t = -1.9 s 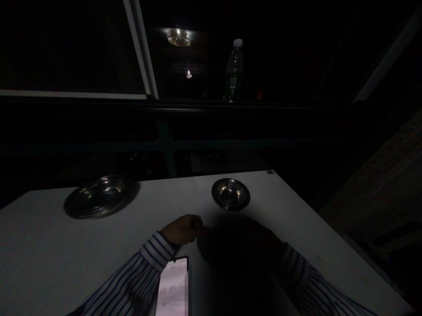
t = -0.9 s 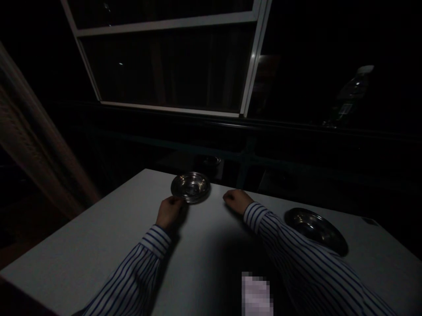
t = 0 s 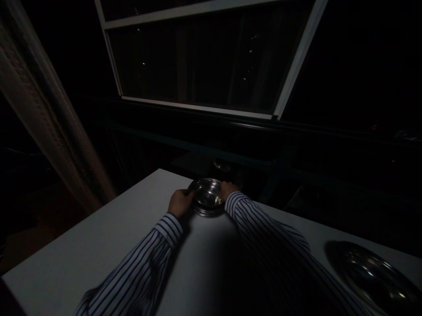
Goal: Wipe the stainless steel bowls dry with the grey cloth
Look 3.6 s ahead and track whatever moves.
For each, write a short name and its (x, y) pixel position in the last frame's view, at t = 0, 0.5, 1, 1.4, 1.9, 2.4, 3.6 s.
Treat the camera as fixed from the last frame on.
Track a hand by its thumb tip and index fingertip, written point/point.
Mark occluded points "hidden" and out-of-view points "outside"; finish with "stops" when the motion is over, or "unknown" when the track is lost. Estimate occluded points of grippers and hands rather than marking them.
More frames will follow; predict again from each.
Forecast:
stainless steel bowl: (207, 194) (210, 181) (255, 220) (280, 260) (283, 259) (334, 292) hidden
grey cloth: hidden hidden hidden hidden (357, 311) (310, 283) (293, 290)
left hand: (195, 192)/(195, 196) (194, 182)/(192, 178) (231, 214)/(230, 210) (259, 250)/(256, 243) (263, 257)/(256, 248) outside/(340, 284) (281, 270)/(274, 246)
right hand: (219, 195)/(218, 191) (231, 182)/(229, 179) (282, 211)/(271, 208) (358, 304)/(336, 283) outside (351, 310)/(324, 288) unknown

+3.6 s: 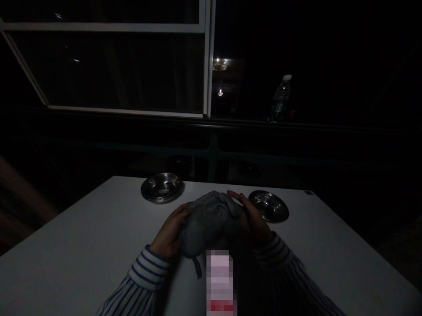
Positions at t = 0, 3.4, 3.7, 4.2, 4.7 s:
grey cloth: (210, 222) hidden (210, 216) (209, 219) (202, 213)
left hand: (195, 210)/(198, 201) (197, 211)/(200, 211) (195, 211)/(198, 209) (193, 211)/(196, 210) (191, 209)/(196, 213)

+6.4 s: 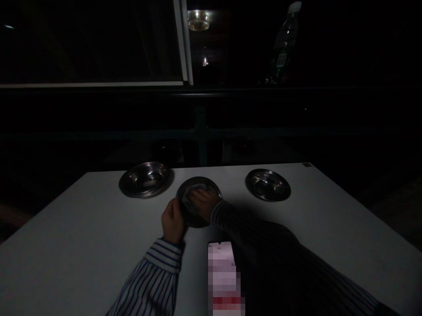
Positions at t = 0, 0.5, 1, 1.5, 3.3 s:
grey cloth: (196, 197) (203, 206) (196, 201) (189, 196) (191, 208)
right hand: (193, 210)/(186, 198) (198, 226)/(191, 219) unknown

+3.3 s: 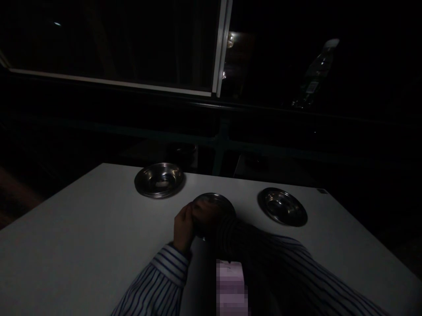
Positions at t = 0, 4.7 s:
right hand: (194, 216)/(192, 212) (219, 214)/(218, 214)

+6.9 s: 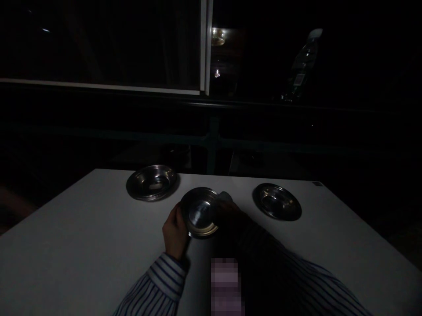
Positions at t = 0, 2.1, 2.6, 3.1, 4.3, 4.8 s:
grey cloth: hidden hidden (205, 208) hidden (233, 226) (234, 227)
left hand: (181, 209)/(182, 203) (183, 211)/(186, 204) (182, 212)/(183, 204) (181, 214)/(180, 203) (229, 231)/(223, 212) (214, 202)/(218, 199)

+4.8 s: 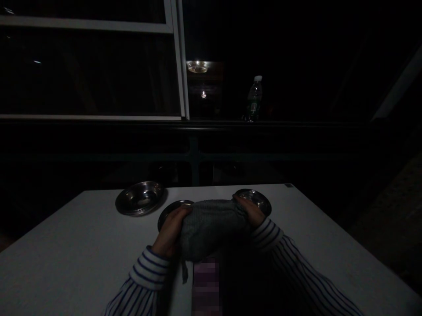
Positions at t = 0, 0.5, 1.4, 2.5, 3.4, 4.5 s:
stainless steel bowl: (177, 215) (177, 215) (182, 218) (197, 214) (195, 221) hidden
grey cloth: (211, 228) (210, 224) (227, 213) (203, 215) (200, 215) (199, 220)
left hand: (191, 208)/(197, 205) (199, 205)/(208, 205) (190, 242)/(191, 232) (189, 211)/(195, 212) (191, 217)/(198, 220) (189, 219)/(197, 215)
right hand: (235, 196)/(228, 202) (218, 208)/(210, 209) (229, 211)/(226, 202) (190, 246)/(183, 231) (197, 224)/(194, 206) (192, 235)/(188, 214)

